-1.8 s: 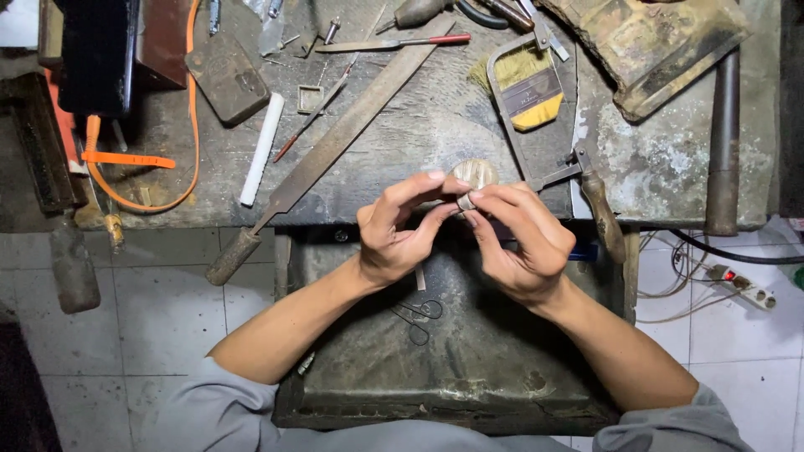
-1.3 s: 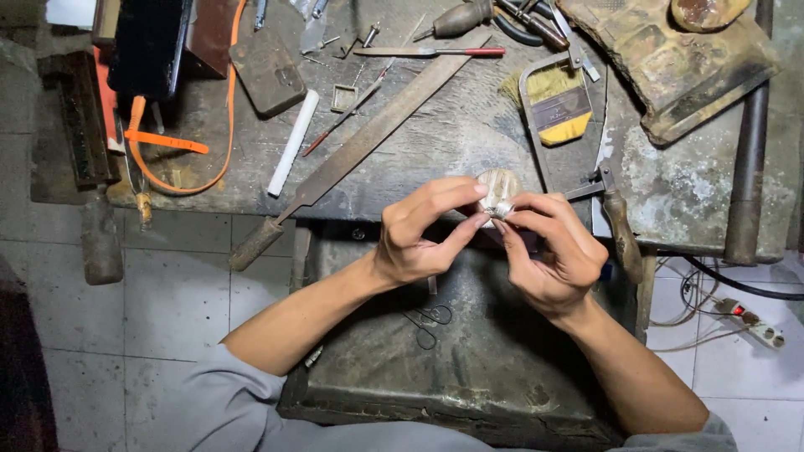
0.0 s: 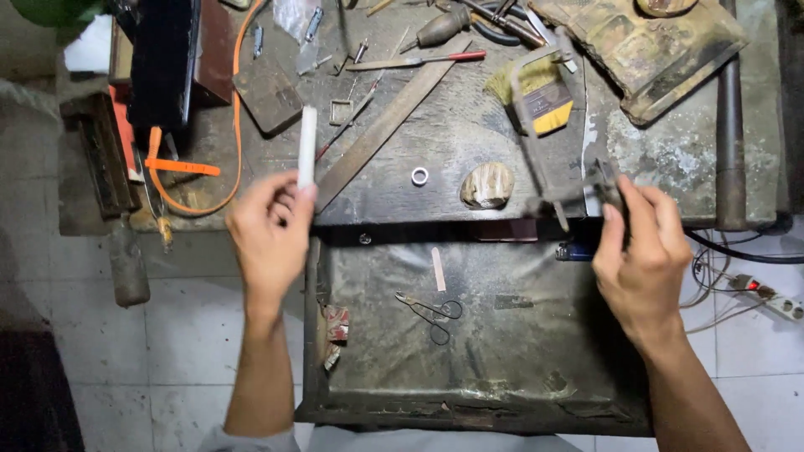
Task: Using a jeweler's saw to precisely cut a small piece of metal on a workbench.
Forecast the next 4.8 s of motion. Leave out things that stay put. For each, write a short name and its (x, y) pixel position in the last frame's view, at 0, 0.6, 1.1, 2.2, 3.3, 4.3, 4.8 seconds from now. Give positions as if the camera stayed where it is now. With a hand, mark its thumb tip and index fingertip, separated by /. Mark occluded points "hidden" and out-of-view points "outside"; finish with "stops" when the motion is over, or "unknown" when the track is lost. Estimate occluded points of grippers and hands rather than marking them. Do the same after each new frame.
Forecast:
small silver ring: (420, 176) (420, 176) (420, 176) (480, 175) stops
jeweler's saw with wooden handle: (563, 163) (471, 213) (463, 228) (560, 220) (498, 206) (492, 200) (505, 223)
white wax candle stick: (306, 157) (433, 229) (438, 229) (306, 150) stops
left hand: (309, 187)/(303, 176) (423, 239)/(437, 237) (429, 238)/(442, 236) (483, 184)/(475, 166) (479, 186)/(477, 183) (479, 180)/(471, 191) (477, 183)/(469, 196)
right hand: (617, 205)/(624, 177) (489, 278)/(490, 266) (487, 287)/(487, 272) (533, 308)/(561, 262) (511, 265)/(513, 242) (516, 263)/(510, 231) (531, 295)/(528, 259)

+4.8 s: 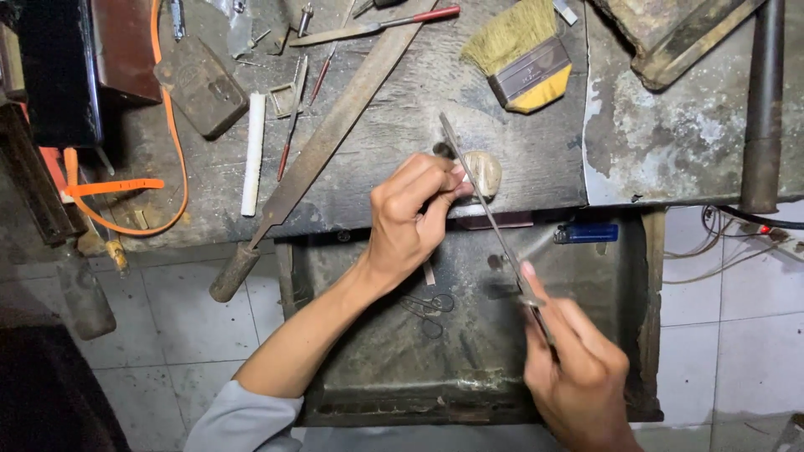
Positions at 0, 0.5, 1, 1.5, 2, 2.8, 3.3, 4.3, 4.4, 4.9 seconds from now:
jeweler's saw with wooden handle: (495, 232) (477, 184) (493, 218) (481, 196) (494, 219) (499, 221) (484, 199) (470, 211) (466, 211) (468, 197)
left hand: (461, 180)/(451, 198) (460, 177)/(451, 197) (460, 179)/(453, 197) (462, 177)/(451, 196) (461, 178)/(454, 196) (465, 179)/(454, 195) (467, 178)/(454, 185) (465, 179)/(460, 172) (458, 178)/(458, 178) (465, 177)/(465, 177)
right hand: (528, 307)/(524, 269) (506, 261)/(502, 220) (528, 300)/(521, 255) (513, 269)/(509, 225) (531, 301)/(523, 257) (532, 297)/(531, 274) (525, 271)/(516, 243) (517, 264)/(512, 239) (513, 259)/(509, 237) (523, 259)/(507, 231)

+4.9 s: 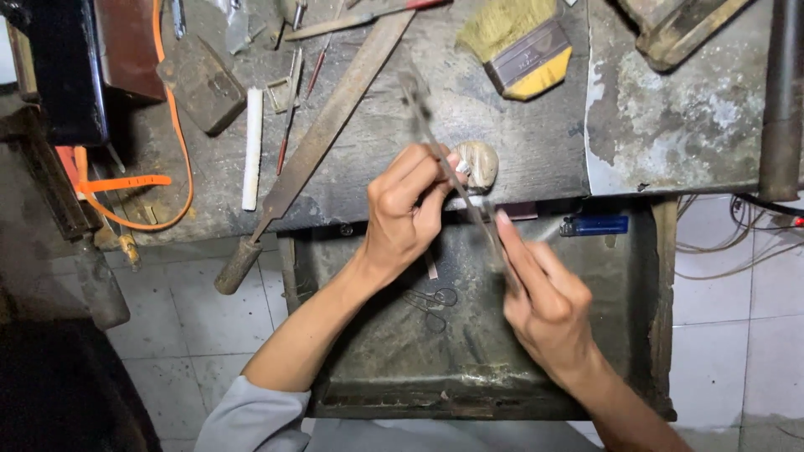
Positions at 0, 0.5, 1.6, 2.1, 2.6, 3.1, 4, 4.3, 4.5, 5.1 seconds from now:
jeweler's saw with wooden handle: (462, 191) (480, 201) (469, 188) (493, 222) (473, 187) (494, 224) (483, 208) (480, 203) (479, 202) (495, 223)
left hand: (456, 170)/(456, 171) (448, 172)/(443, 188) (455, 174)/(446, 187) (456, 173)/(449, 188) (456, 172)/(446, 189) (449, 172)/(446, 191) (464, 178)/(450, 177) (453, 173)/(450, 180) (456, 173)/(449, 183) (453, 173)/(449, 186)
right hand: (520, 253)/(501, 225) (551, 283)/(522, 243) (533, 278)/(499, 230) (528, 301)/(522, 266) (509, 256)/(499, 220) (538, 305)/(528, 268) (545, 288)/(518, 249) (544, 286)/(517, 246) (534, 277)/(513, 243) (543, 299)/(530, 267)

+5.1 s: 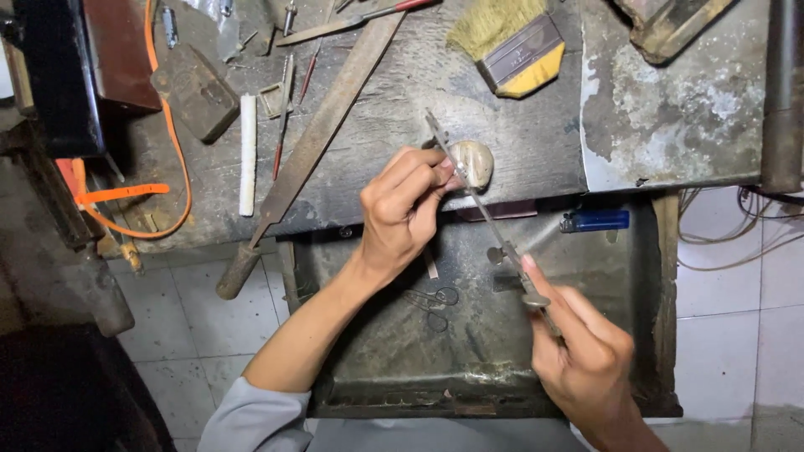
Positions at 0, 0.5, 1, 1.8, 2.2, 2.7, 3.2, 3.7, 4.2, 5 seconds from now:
jeweler's saw with wooden handle: (490, 222) (469, 187) (492, 218) (479, 205) (482, 213) (471, 193) (493, 217) (498, 205) (501, 201) (494, 181)
left hand: (446, 174)/(442, 187) (444, 172)/(439, 187) (449, 174)/(443, 185) (453, 174)/(445, 179) (441, 175)/(442, 182) (446, 171)/(442, 183) (453, 171)/(445, 182) (449, 172)/(446, 172) (459, 177)/(455, 175) (456, 172)/(455, 177)
right hand: (540, 299)/(526, 267) (525, 264)/(504, 229) (548, 292)/(526, 264) (537, 282)/(514, 246) (543, 292)/(515, 254) (526, 256)/(509, 224) (560, 289)/(532, 252) (531, 278)/(534, 248) (512, 277)/(508, 276) (503, 268)/(507, 236)

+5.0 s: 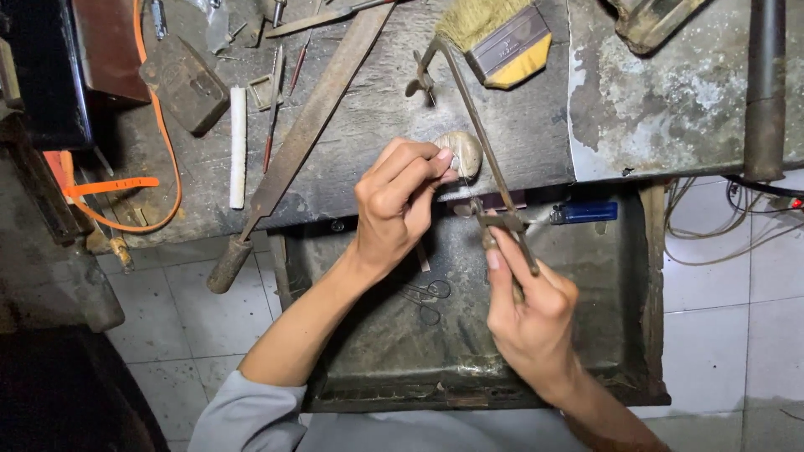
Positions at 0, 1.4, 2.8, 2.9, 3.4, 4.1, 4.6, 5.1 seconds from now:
small silver ring: (454, 162) (453, 165) (451, 160) (450, 161) (444, 167) (424, 166) (400, 165) (400, 165)
jeweler's saw with wooden handle: (484, 173) (494, 215) (488, 186) (497, 207) (536, 180) (548, 127) (596, 126) (466, 186)
white wax candle stick: (237, 148) (237, 148) (237, 148) (237, 148) (237, 148) (237, 148) (237, 137) (349, 202)
left hand: (445, 164)/(445, 169) (444, 165)/(442, 177) (443, 164)/(436, 177) (442, 166)/(435, 180) (439, 182)/(432, 151) (411, 176)/(410, 160) (272, 153)/(257, 154) (340, 230)/(341, 209)
right hand: (493, 259)/(497, 227) (512, 296)/(514, 262) (498, 265)/(502, 234) (499, 283)/(507, 255) (581, 226)/(613, 196) (595, 182)/(620, 157) (616, 198)/(640, 167) (492, 277)/(497, 247)

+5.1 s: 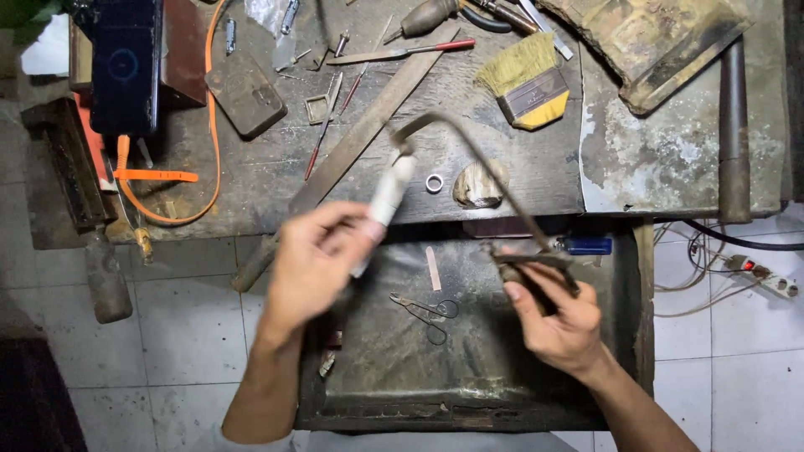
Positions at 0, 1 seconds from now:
jeweler's saw with wooden handle: (490, 207) (544, 194)
white wax candle stick: (382, 213) (274, 158)
left hand: (377, 235)/(378, 217) (279, 174)/(267, 155)
right hand: (508, 292)/(516, 263) (570, 243)/(585, 226)

